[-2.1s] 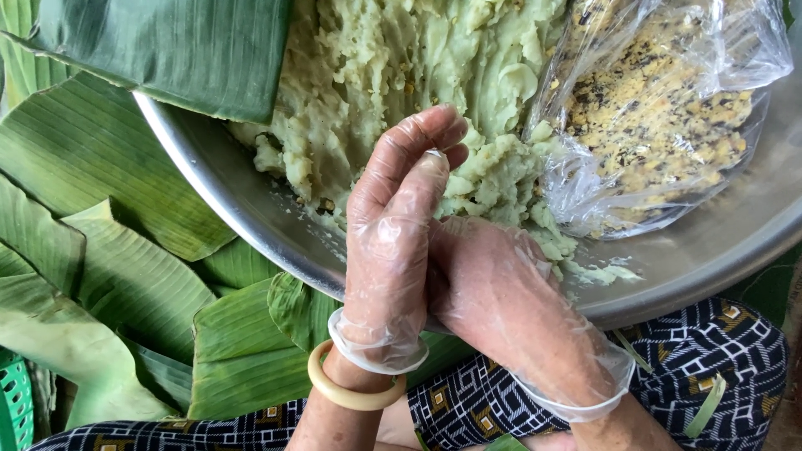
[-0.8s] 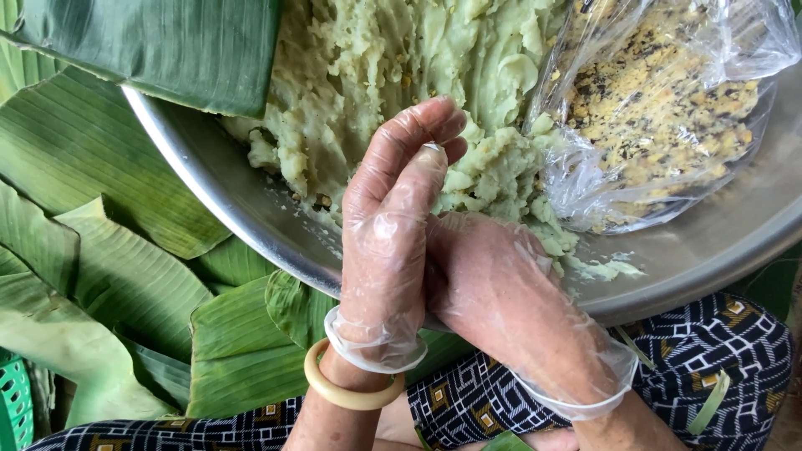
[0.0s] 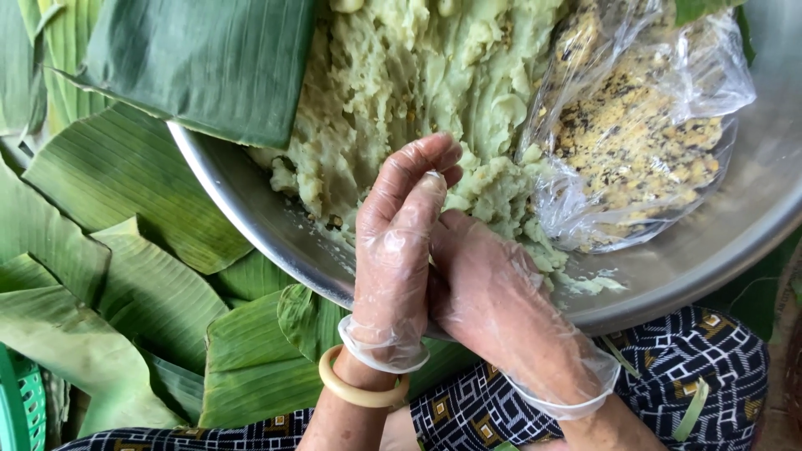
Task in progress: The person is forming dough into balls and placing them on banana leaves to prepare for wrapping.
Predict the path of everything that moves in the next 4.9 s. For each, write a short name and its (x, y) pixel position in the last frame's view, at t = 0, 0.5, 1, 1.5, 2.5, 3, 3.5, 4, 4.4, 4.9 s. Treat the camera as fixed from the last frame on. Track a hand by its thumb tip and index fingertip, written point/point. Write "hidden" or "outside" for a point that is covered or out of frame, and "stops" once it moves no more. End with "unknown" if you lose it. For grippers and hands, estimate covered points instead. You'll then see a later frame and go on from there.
pale green dough ball: hidden hidden hidden (428, 229) (424, 202) (393, 201) (401, 195) (443, 189) (428, 186) (431, 206)
left hand: (435, 190)/(448, 145) (429, 181)/(438, 138) (418, 175)/(428, 130) (373, 166)/(448, 136) (425, 185)/(419, 149) (383, 164)/(376, 136) (414, 176)/(402, 144) (447, 184)/(449, 123) (429, 176)/(436, 130) (382, 174)/(407, 126)
right hand: (416, 270)/(414, 252) (418, 272)/(434, 290) (439, 304)/(444, 295) (423, 257)/(415, 158) (463, 259)/(469, 154) (597, 220)/(570, 189) (564, 150)/(535, 159) (493, 185)/(471, 160) (444, 201)/(430, 178) (445, 214)/(427, 167)

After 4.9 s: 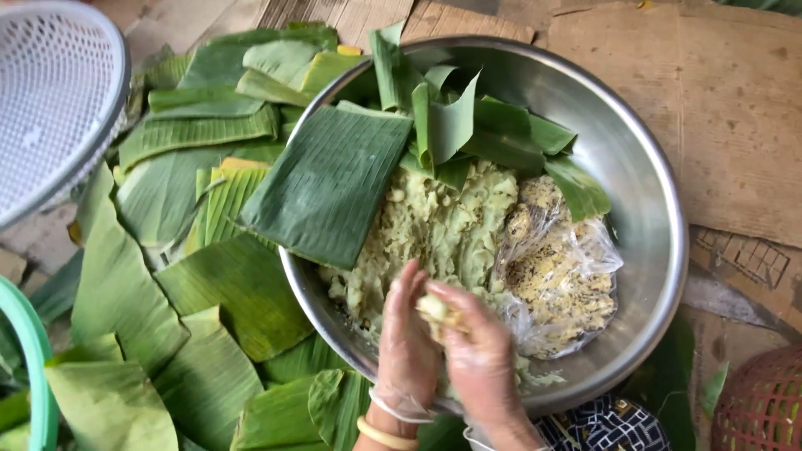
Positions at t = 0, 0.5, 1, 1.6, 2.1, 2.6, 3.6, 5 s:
pale green dough ball: (435, 313) (428, 324) (431, 304) (402, 300) (428, 310) (435, 312) (449, 316) (505, 348)
left hand: (407, 290)/(422, 262) (424, 298)/(427, 265) (425, 301)/(424, 279) (378, 282)/(394, 262) (408, 288)/(422, 270) (386, 293)/(418, 257) (441, 290)/(463, 282) (428, 318)/(458, 335)
right hand: (443, 320)/(434, 289) (438, 320)/(420, 288) (434, 332)/(422, 320) (426, 390)/(435, 393) (472, 391)/(456, 387) (428, 290)/(434, 248) (446, 343)/(436, 321) (490, 345)/(478, 326)

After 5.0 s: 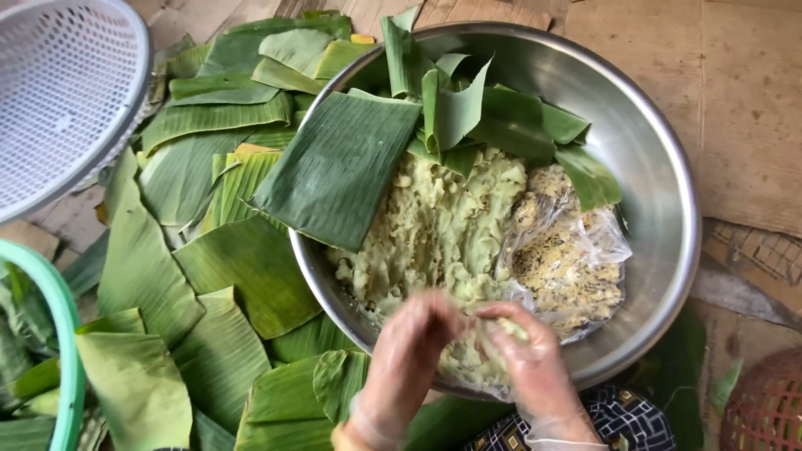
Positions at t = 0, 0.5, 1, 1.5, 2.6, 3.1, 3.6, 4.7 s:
pale green dough ball: (504, 338) (487, 313) (480, 316) (503, 315) (430, 323) (429, 324) (418, 326) (394, 301)
green banana leaf piece: (449, 422) (473, 411) (386, 408) (401, 405) (431, 312) (436, 315) (436, 329) (403, 296)
left hand: (427, 305)/(456, 321) (449, 430)/(458, 406) (341, 418)/(349, 380) (384, 434)/(397, 373) (396, 289)/(429, 285) (399, 290)/(429, 283) (388, 286)/(425, 280) (350, 277)/(388, 257)
right hand: (489, 335)/(478, 317) (475, 314)/(468, 288) (470, 305)/(459, 282) (490, 307)/(482, 284) (431, 349)/(432, 293) (453, 394)/(443, 317) (495, 333)/(479, 281) (473, 400)/(469, 400)

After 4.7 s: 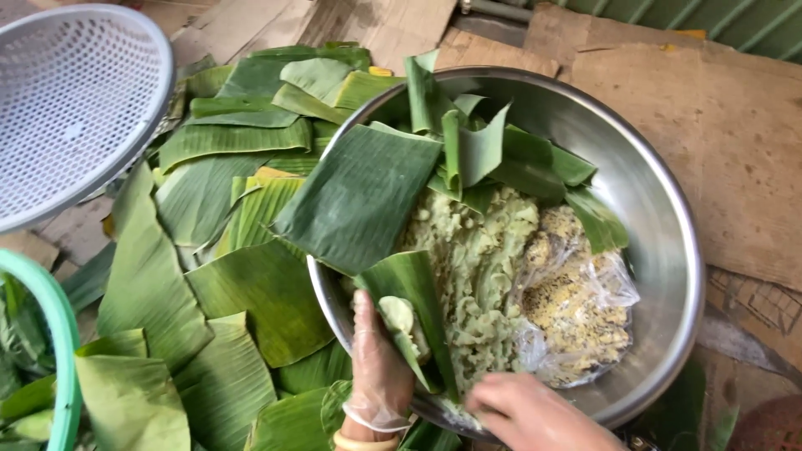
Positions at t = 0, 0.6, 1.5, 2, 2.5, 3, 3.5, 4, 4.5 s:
green banana leaf piece: (411, 319) (432, 312) (436, 346) (447, 414) (282, 407) hidden hidden hidden hidden
pale green dough ball: hidden hidden hidden hidden hidden hidden (456, 398) (403, 284) (406, 317)
left hand: (359, 298)/(396, 278) (390, 297)/(414, 289) (441, 335)/(444, 318) (427, 359)/(457, 354) outside (260, 405)/(259, 353) (411, 290)/(420, 276) (428, 301)/(433, 278) (400, 287)/(433, 268)
right hand: (478, 426)/(473, 426) (433, 362)/(419, 314) (442, 371)/(436, 345) (448, 394)/(417, 402) (360, 434)/(352, 370) (458, 378)/(461, 387) (462, 398)/(460, 388) (486, 383)/(481, 372) (409, 330)/(402, 292)

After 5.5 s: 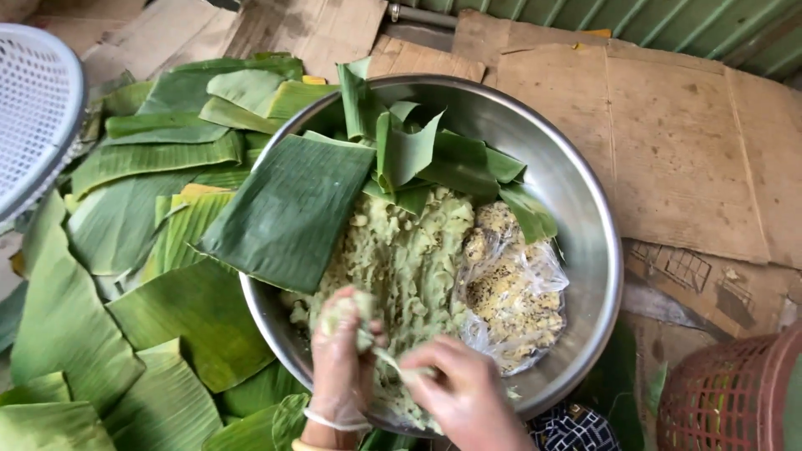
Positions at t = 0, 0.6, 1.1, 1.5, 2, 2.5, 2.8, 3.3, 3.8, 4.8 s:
pale green dough ball: (348, 316) (354, 315) (387, 323) (384, 331) (387, 328) (388, 337) (404, 356) (457, 361) (452, 337) (450, 334)
left hand: (361, 307)/(360, 287) (365, 311)/(359, 294) (370, 304)/(393, 289) (365, 316)/(379, 298) (369, 316)/(375, 278) (379, 329)/(386, 286) (369, 310)/(380, 275) (298, 420)/(308, 410) (321, 424)/(317, 396) (332, 425)/(341, 403)
right hand: (407, 379)/(400, 377) (483, 301)/(477, 304) (459, 330)/(435, 305) (411, 302)/(424, 249) (386, 350)/(376, 290) (389, 340)/(395, 289) (408, 349)/(403, 297) (458, 343)/(446, 327) (448, 342)/(437, 299) (441, 337)/(433, 299)

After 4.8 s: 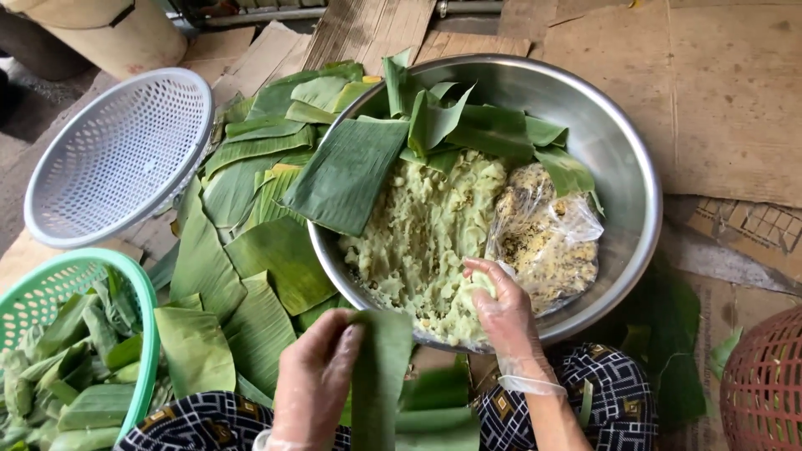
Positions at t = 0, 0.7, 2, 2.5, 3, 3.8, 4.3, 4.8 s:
pale green dough ball: (480, 293) (476, 294) (478, 302) (447, 341) (420, 337) hidden hidden (382, 297)
small banana leaf piece: (380, 376) (428, 383) (416, 379) (381, 292) (338, 273) (370, 297) (389, 312) (371, 277)
left hand: (364, 339)/(373, 325) (426, 380)/(409, 347) (388, 372)/(396, 368) (373, 298)/(386, 277) (342, 296)/(329, 250) (345, 290)/(389, 274) (334, 285)/(375, 262) (361, 288)/(395, 279)
right hand: (471, 296)/(466, 260) (473, 299)/(462, 265) (476, 306)/(469, 270) (453, 343)/(433, 305) (421, 346)/(399, 307) (393, 328)/(374, 287) (426, 354)/(402, 287) (416, 345)/(412, 290)

